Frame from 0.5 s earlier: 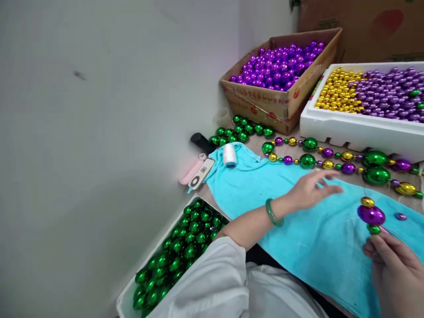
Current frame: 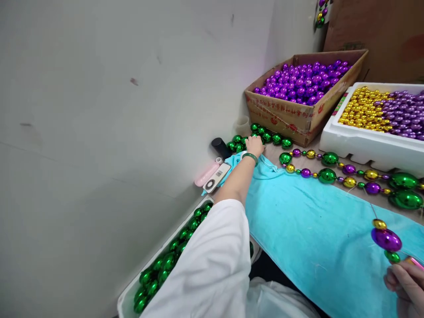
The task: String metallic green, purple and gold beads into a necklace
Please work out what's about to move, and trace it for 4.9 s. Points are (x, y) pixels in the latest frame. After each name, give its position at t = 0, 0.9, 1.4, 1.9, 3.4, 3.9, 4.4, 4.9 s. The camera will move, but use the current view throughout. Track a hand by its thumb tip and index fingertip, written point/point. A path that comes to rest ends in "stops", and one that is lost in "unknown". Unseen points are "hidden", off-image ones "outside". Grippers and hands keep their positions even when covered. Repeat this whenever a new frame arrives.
long beading needle with thread: hidden (358, 208) (374, 217) (373, 218) (410, 283) (412, 282) (405, 282) (390, 248)
strand of metallic beads on thread: hidden (374, 239) (385, 249) (388, 253) (387, 260) (380, 252) (378, 254) (390, 258)
small gold bead: hidden (365, 223) (379, 233) (380, 236) (382, 249) (373, 240) (372, 243) (382, 245)
large green bead: hidden (328, 179) (339, 184) (339, 186) (373, 228) (361, 218) (362, 221) (358, 224)
left hand: (264, 145)/(259, 140) (343, 187)/(342, 169) (359, 198)/(354, 179) (363, 204)/(357, 179) (406, 259)/(395, 200) (389, 241)/(382, 195) (391, 243)/(388, 204) (381, 222)/(388, 216)

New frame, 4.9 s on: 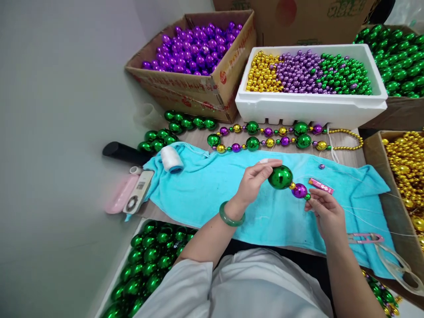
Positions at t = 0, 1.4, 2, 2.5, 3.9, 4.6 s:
long beading needle with thread: (291, 185) (305, 158) (320, 156) (295, 159) (301, 169) hidden
large green bead: (280, 178) (300, 174) stops
small light purple bead: hidden hidden (303, 82) (282, 135) (309, 184) hidden
left hand: (275, 171)/(281, 164) (287, 84)/(288, 92) (300, 89)/(303, 84) (279, 132)/(285, 130) outside (414, 213)/outside
right hand: (309, 199)/(308, 191) (311, 169)/(307, 168) (325, 176)/(321, 173) (313, 188)/(311, 183) (314, 189)/(307, 187) (315, 195)/(305, 197)

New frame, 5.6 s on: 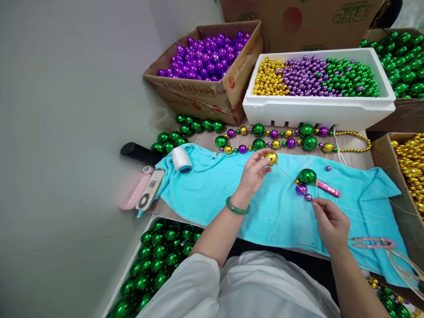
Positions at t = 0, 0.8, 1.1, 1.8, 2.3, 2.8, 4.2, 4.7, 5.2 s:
long beading needle with thread: (289, 177) (313, 165) (314, 168) (334, 159) (293, 172) (291, 173) (284, 158) (283, 160) (279, 169)
small light purple bead: (309, 197) (324, 186) (326, 188) (350, 190) (313, 197) (309, 196) (301, 180) (304, 185) (301, 192)
medium gold bead: (272, 159) (319, 176) (320, 178) (345, 178) (305, 188) (302, 185) (296, 173) (298, 177) (293, 184)
small green bead: hidden hidden hidden (359, 88) (277, 157) (276, 156) (291, 166) (291, 170) (286, 175)
medium purple bead: hidden hidden hidden hidden hidden hidden hidden (248, 119) (264, 153)
left hand: (271, 159)/(269, 150) (305, 106)/(306, 103) (352, 82)/(353, 81) (357, 84)/(359, 85) (277, 159)/(277, 153) (275, 157)/(276, 153) (204, 68)/(198, 72) (256, 124)/(250, 111) (260, 150)/(263, 146)
right hand: (313, 204)/(311, 203) (326, 191)/(322, 191) (330, 193)/(324, 193) (352, 196)/(351, 195) (317, 204)/(315, 204) (313, 202)/(312, 203) (302, 186)/(302, 185) (307, 189)/(305, 189) (304, 197)/(303, 198)

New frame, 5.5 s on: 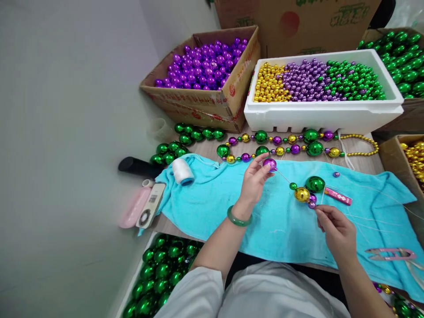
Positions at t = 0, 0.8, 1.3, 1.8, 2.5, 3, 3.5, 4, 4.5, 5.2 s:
long beading needle with thread: (285, 178) (294, 188) (298, 173) (295, 169) (322, 130) (325, 149) (327, 164) (328, 176) (351, 145) (408, 122)
strand of metallic beads on thread: (312, 198) (308, 196) (306, 195) (301, 207) (305, 204) (327, 207) (314, 200) (312, 198) (320, 196) (313, 173)
large green bead: (315, 185) (315, 185) (315, 185) (314, 194) (313, 209) (312, 211) (299, 203) (297, 202) (307, 188) (294, 174)
small light purple bead: (312, 205) (312, 207) hidden hidden hidden (324, 226) (292, 202) (292, 201) hidden hidden
medium gold bead: (302, 194) (302, 197) (305, 204) (308, 212) (306, 197) (314, 221) (282, 198) (285, 198) (284, 185) hidden
small green bead: (293, 185) (294, 188) hidden hidden hidden hidden (273, 193) (273, 192) (274, 191) hidden
medium purple bead: (270, 165) (286, 179) (304, 199) (300, 203) (303, 191) (301, 209) (265, 189) stops
left hand: (270, 165)/(267, 155) (280, 172)/(280, 173) (307, 169)/(303, 175) (287, 134)/(290, 141) (314, 150)/(310, 163) (300, 194)/(295, 192) (278, 185)/(278, 185) (286, 199)/(287, 195) (307, 200)/(313, 186) (309, 187)/(305, 158)
right hand: (317, 211)/(315, 211) (313, 209)/(309, 202) (303, 193)/(297, 193) (300, 192)/(298, 196) (312, 180)/(312, 184) outside unknown

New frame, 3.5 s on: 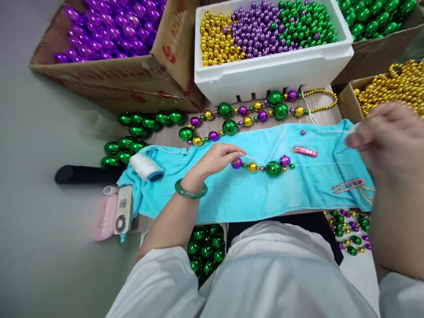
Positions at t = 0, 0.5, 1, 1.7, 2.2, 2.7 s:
long beading needle with thread: (287, 123) (292, 135) (302, 96) (340, 54) (313, 74) (369, 58)
strand of metallic beads on thread: (284, 162) (285, 161) (292, 158) (280, 137) (289, 152) (308, 152)
small gold bead: hidden hidden hidden (277, 144) (288, 146) (300, 152)
large green bead: (273, 169) (273, 168) (281, 154) (265, 143) (270, 145) (271, 153)
medium gold bead: (252, 167) (256, 166) (254, 155) hidden hidden hidden
left hand: (244, 155)/(247, 156) (257, 167)/(257, 163) (278, 163)/(281, 149) (275, 150)/(266, 122) (280, 151)/(265, 120) (281, 159)/(264, 133)

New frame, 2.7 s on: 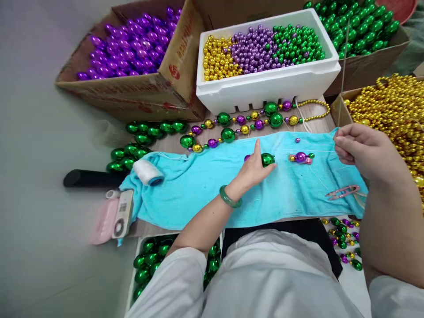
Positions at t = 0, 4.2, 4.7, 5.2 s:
strand of metallic beads on thread: (300, 158) (303, 173) (306, 171) (301, 172)
small gold bead: (291, 158) (289, 174) stops
large green bead: (266, 160) (269, 178) (271, 176) (271, 176)
small light purple bead: hidden (250, 187) (259, 179) (259, 179)
medium gold bead: hidden (238, 181) (249, 180) (249, 180)
medium purple bead: (248, 159) (231, 179) (234, 175) hidden
left hand: (275, 165)/(259, 140) (236, 174)/(239, 177) (233, 171)/(236, 173) (238, 169)/(244, 161)

